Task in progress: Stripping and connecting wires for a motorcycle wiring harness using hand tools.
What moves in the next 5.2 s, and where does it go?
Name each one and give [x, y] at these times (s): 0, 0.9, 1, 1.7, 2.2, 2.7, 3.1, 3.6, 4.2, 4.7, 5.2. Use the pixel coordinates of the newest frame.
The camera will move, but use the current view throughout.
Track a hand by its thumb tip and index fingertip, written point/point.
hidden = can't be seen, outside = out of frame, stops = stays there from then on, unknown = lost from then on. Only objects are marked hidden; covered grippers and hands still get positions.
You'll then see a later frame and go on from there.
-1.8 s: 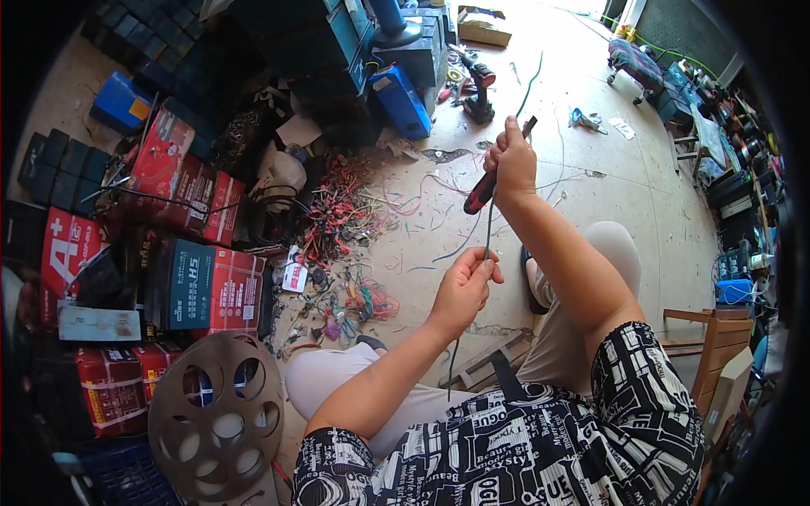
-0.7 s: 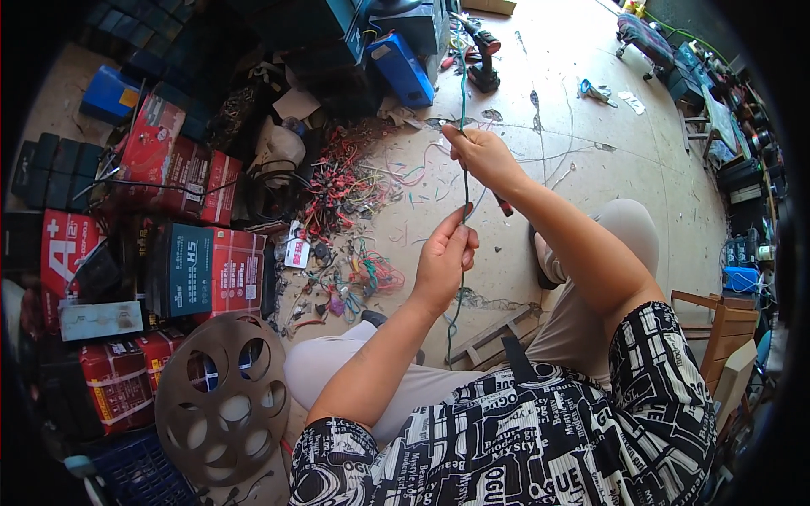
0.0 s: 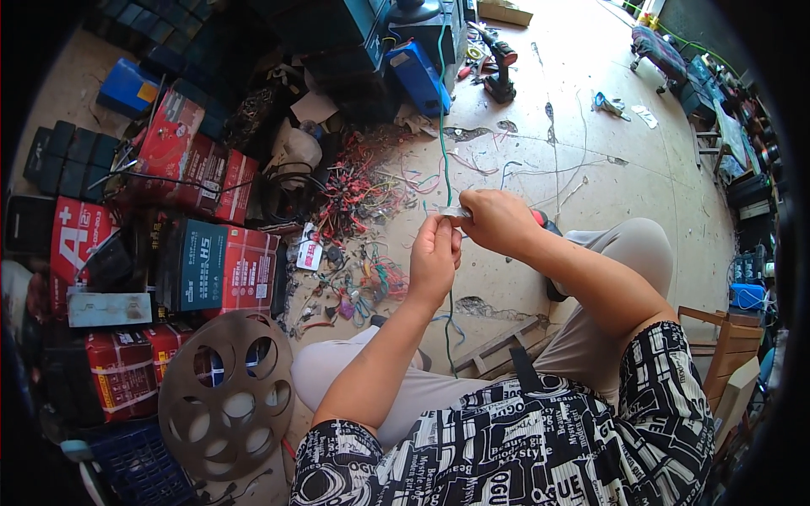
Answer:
green insulated wire: [449, 202] [455, 207] [455, 207] [464, 212] [467, 208] [479, 171] [462, 190] [435, 199] [447, 211] [447, 224] [455, 227]
red and black utility knife: [500, 216] [503, 198] [499, 204] [501, 190] [527, 155] [517, 139] [497, 171] [489, 211] [488, 210] [488, 211] [494, 207]
left hand: [449, 221]/[461, 225] [456, 226]/[467, 232] [454, 225]/[464, 230] [465, 227]/[473, 234] [462, 233]/[471, 242] [465, 216]/[475, 223] [465, 218]/[472, 205] [442, 218]/[449, 217] [453, 229]/[458, 232] [452, 237]/[460, 237] [460, 241]/[467, 243]
right hand: [468, 218]/[474, 214] [477, 197]/[477, 197] [472, 205]/[476, 203] [477, 193]/[477, 190] [501, 146]/[512, 151] [489, 103]/[475, 109] [457, 146]/[458, 158] [464, 218]/[468, 211] [464, 219]/[465, 217] [463, 220]/[464, 213] [469, 216]/[470, 213]

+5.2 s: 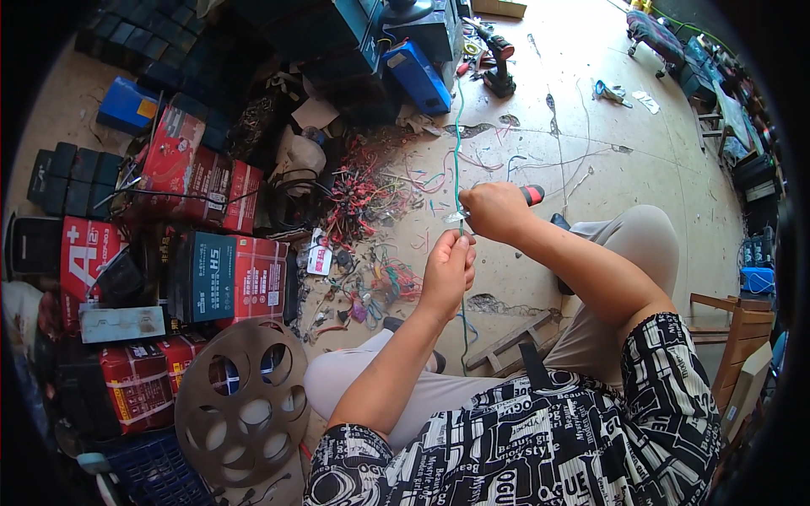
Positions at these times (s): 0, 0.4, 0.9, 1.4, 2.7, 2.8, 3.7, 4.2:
green insulated wire: [461, 226] [461, 225] [462, 223] [466, 187] [446, 218] [447, 219] [445, 227] [454, 241]
red and black utility knife: [499, 204] [499, 195] [520, 146] [500, 149] [489, 216] [489, 216] [484, 220] [511, 195]
left hand: [466, 240]/[473, 242] [466, 240]/[472, 243] [469, 247]/[477, 250] [471, 229]/[483, 224] [452, 234]/[456, 237] [454, 235]/[457, 237] [452, 242]/[459, 238] [460, 254]/[466, 250]
right hand: [474, 214]/[475, 211] [475, 197]/[474, 198] [490, 137]/[499, 144] [465, 117]/[458, 132] [465, 227]/[464, 223] [466, 225]/[467, 222] [461, 232]/[463, 226] [485, 197]/[486, 196]

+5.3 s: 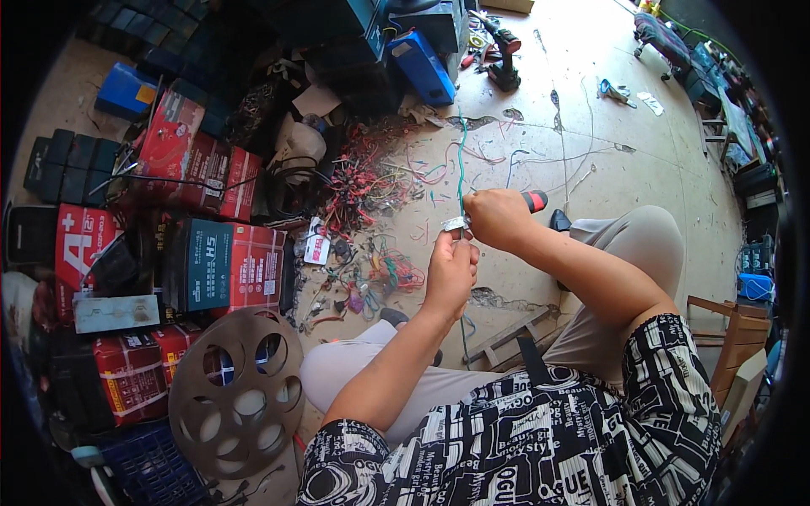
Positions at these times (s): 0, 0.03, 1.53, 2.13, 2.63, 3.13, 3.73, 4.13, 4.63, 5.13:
green insulated wire: [462, 233] [463, 233] [469, 219] [448, 223] [457, 228] [455, 233] [467, 240] [466, 234] [453, 223] [452, 225]
red and black utility knife: [499, 210] [500, 210] [497, 191] [500, 213] [497, 222] [496, 220] [520, 188] [507, 181] [489, 209] [493, 213]
left hand: [469, 241]/[471, 235] [470, 241]/[471, 236] [476, 248]/[486, 240] [454, 232]/[462, 235] [465, 238]/[473, 238] [461, 239]/[470, 244] [470, 249]/[478, 254] [470, 249]/[479, 253] [456, 234]/[467, 239] [455, 233]/[466, 237]
right hand: [475, 223]/[478, 216] [475, 221]/[477, 215] [460, 161]/[464, 182] [472, 221]/[477, 215] [469, 235]/[474, 224] [469, 230]/[472, 220] [495, 187]/[496, 187] [476, 144]/[479, 166] [449, 195]/[461, 209] [464, 228]/[469, 219]

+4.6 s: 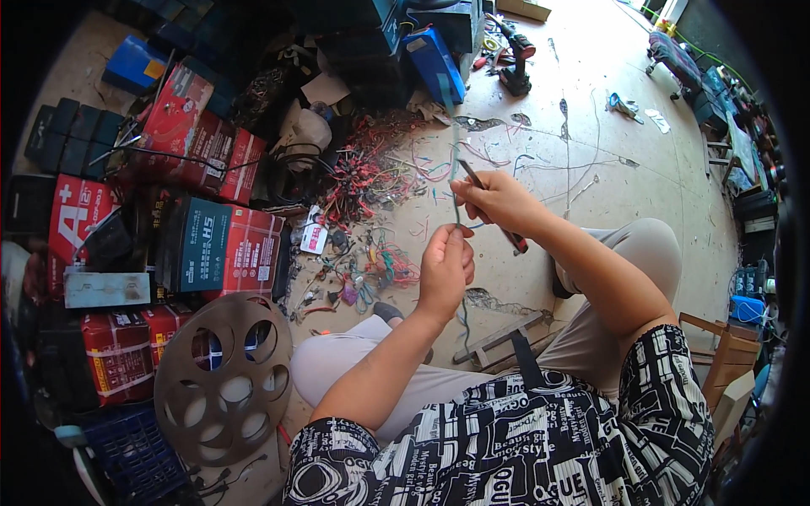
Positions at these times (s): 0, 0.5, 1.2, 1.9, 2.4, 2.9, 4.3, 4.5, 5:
green insulated wire: [458, 220] [457, 222] [457, 233] [452, 229] [461, 233] [454, 230] [466, 236] [473, 240] [485, 252]
red and black utility knife: [495, 209] [498, 214] [491, 214] [497, 218] [497, 217] [505, 205] [501, 212] [511, 200] [551, 174]
left hand: [460, 231]/[471, 237] [459, 230]/[470, 235] [459, 235]/[466, 238] [455, 234]/[464, 240] [464, 238]/[472, 244] [458, 238]/[466, 245] [470, 245]/[477, 252] [476, 250]/[483, 257] [477, 261]/[484, 270]
right hand: [456, 192]/[466, 207] [468, 226]/[473, 217] [466, 228]/[470, 216] [470, 224]/[475, 219] [473, 230]/[477, 222] [478, 200]/[479, 198] [478, 216]/[480, 213] [490, 200]/[489, 199] [525, 168]/[523, 168]

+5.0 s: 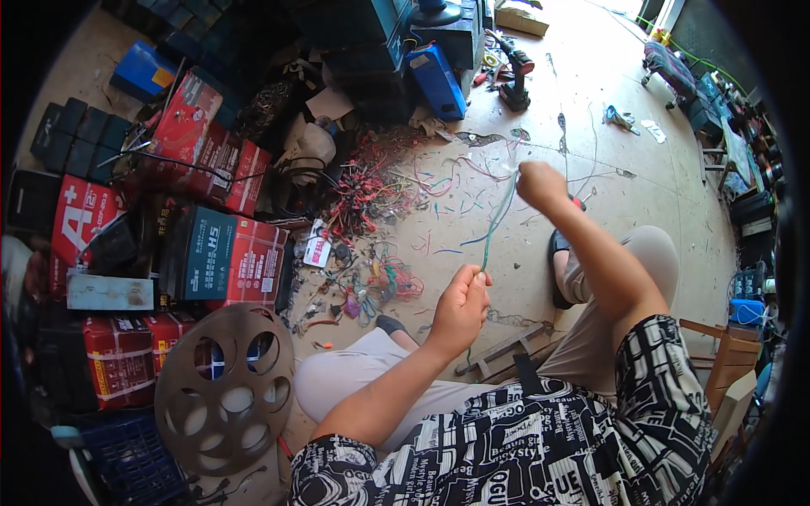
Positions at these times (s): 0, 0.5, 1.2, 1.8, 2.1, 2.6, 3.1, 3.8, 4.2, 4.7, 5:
green insulated wire: [485, 263] [480, 228] [471, 193] [441, 189] [446, 196] [459, 199] [461, 204] [459, 228] [458, 232] [459, 237] [457, 240]
red and black utility knife: [547, 187] [521, 160] [500, 150] [487, 182] [493, 188] [496, 185] [497, 183] [499, 184] [501, 182] [499, 184] [506, 178]
left hand: [477, 272]/[484, 281] [476, 258]/[485, 262] [462, 202]/[470, 207] [441, 193]/[449, 197] [449, 193]/[453, 196] [457, 192]/[463, 195] [460, 199]/[468, 205] [460, 218]/[468, 224] [460, 221]/[467, 227] [462, 227]/[469, 232] [457, 232]/[464, 239]
right hand: [522, 182]/[520, 182] [486, 118]/[486, 133] [470, 130]/[484, 141] [455, 172]/[464, 175] [463, 190]/[467, 184] [463, 193]/[473, 183] [467, 192]/[476, 181] [475, 186]/[478, 186] [478, 184]/[480, 184] [476, 187]/[480, 187] [482, 181]/[485, 182]

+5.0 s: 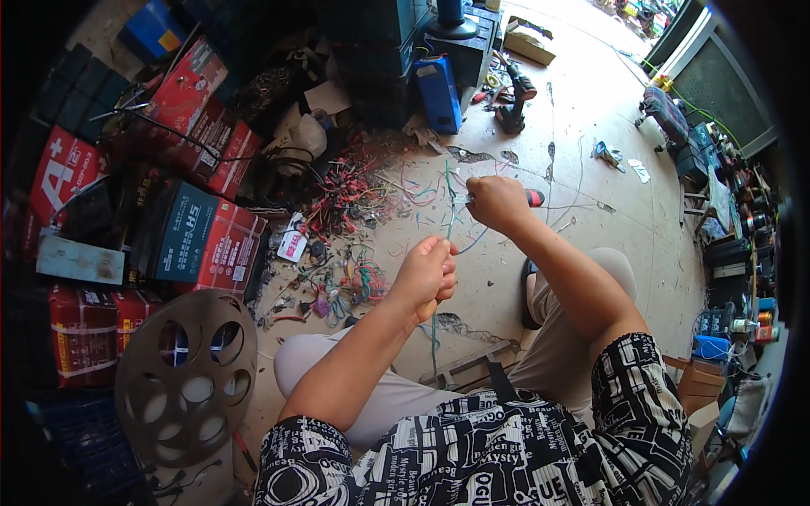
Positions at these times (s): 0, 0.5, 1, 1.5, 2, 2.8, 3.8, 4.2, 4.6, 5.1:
green insulated wire: [447, 253] [450, 260] [459, 255] [435, 264] [441, 267] [445, 281] [445, 284] [434, 285] [440, 283] [446, 286]
red and black utility knife: [500, 199] [499, 203] [497, 194] [491, 209] [489, 214] [482, 207] [488, 205] [495, 201] [487, 207] [493, 211]
left hand: [448, 245]/[454, 252] [455, 256]/[460, 265] [459, 259]/[466, 268] [450, 216]/[457, 222] [460, 222]/[466, 229] [455, 232]/[461, 239] [462, 238]/[468, 242] [451, 245]/[458, 251] [457, 243]/[464, 253] [464, 248]/[470, 259]
right hand: [476, 198]/[478, 199] [480, 199]/[481, 200] [471, 158]/[465, 174] [460, 205]/[472, 205] [465, 223]/[472, 215] [459, 207]/[464, 205] [465, 203]/[469, 201] [474, 196]/[480, 194] [461, 206]/[467, 205] [464, 208]/[474, 205]

